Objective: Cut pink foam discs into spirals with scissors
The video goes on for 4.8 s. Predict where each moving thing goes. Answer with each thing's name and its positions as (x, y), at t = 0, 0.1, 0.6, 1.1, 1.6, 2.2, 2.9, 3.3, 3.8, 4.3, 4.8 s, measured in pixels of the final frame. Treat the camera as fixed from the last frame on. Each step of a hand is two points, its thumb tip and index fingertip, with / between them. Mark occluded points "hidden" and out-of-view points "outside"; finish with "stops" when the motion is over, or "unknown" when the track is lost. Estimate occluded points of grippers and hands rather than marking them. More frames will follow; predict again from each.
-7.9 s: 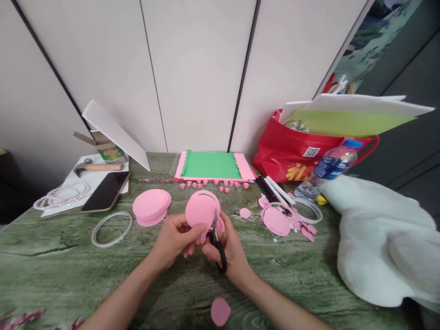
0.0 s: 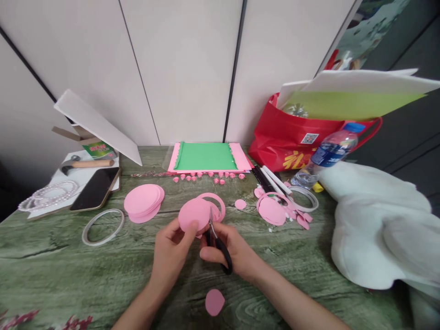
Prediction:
left hand: (198, 224)/(200, 216) (200, 224)/(201, 217) (198, 224)/(201, 219) (197, 223)/(200, 218) (196, 223)/(199, 216) (196, 221)/(196, 223) (205, 228)/(199, 239) (203, 228)/(200, 238) (200, 224)/(197, 232) (203, 229)/(199, 240) (202, 227)/(199, 237)
right hand: (201, 261)/(200, 243) (201, 261)/(202, 243) (199, 256)/(204, 242) (199, 252)/(203, 243) (200, 248)/(205, 245) (199, 249)/(204, 248) (192, 264)/(202, 237) (194, 263)/(205, 242) (194, 259)/(205, 245) (193, 264)/(204, 242) (195, 264)/(206, 242)

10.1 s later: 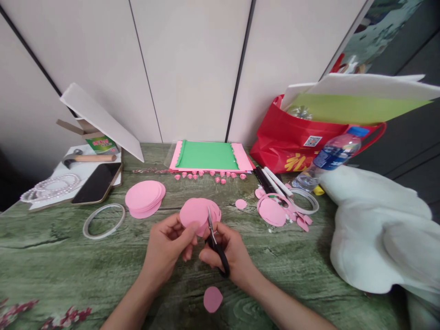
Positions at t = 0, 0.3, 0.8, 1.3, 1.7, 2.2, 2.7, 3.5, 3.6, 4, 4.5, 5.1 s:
black-handled scissors: (214, 241) (214, 242) (215, 243) (215, 240) (214, 241) (210, 248) stops
left hand: (200, 225)/(196, 232) (195, 220)/(191, 233) (205, 228)/(203, 239) (201, 225)/(198, 238) (198, 223)/(195, 235) (201, 225)/(200, 243) (203, 228)/(201, 241) (198, 225)/(196, 241) (197, 224)/(194, 241) (195, 224)/(198, 244) (202, 228)/(200, 251) (201, 228)/(200, 250)
right hand: (194, 260)/(205, 242) (195, 259)/(205, 243) (199, 258)/(204, 240) (197, 261)/(208, 241) (196, 260)/(206, 242) (192, 275)/(202, 248) (194, 273)/(202, 241) (193, 269)/(204, 246) (193, 270)/(205, 246) (191, 275)/(201, 251) (194, 277)/(203, 244) (199, 269)/(201, 244)

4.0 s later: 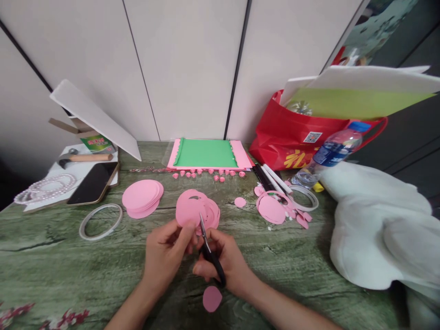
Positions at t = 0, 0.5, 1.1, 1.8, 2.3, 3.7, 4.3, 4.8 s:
right hand: (188, 276)/(199, 250) (190, 279)/(201, 244) (196, 271)/(199, 244) (194, 272)/(201, 249) (190, 278)/(199, 252) (191, 270)/(202, 246) (192, 278)/(200, 246) (192, 277)/(202, 244)

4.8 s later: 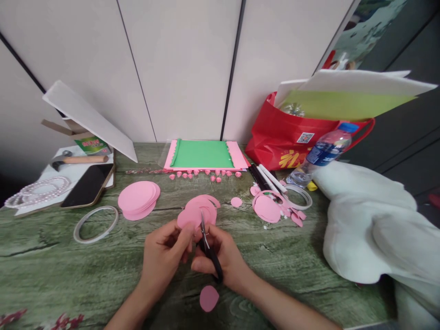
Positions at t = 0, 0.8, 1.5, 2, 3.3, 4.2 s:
black-handled scissors: (206, 246) (205, 247) (206, 245) (204, 247) (205, 244) (260, 201)
pink foam disc: (190, 220) (189, 215) (192, 219) (190, 215) (190, 219) (200, 245)
left hand: (192, 226)/(191, 246) (189, 224)/(191, 243) (192, 227)/(193, 242) (183, 222)/(187, 235) (190, 225)/(189, 237) (201, 246)/(196, 251)
right hand: (189, 278)/(199, 245) (187, 278)/(197, 250) (187, 277)/(198, 246) (187, 276)/(197, 250) (189, 264)/(197, 248) (248, 193)/(254, 196)

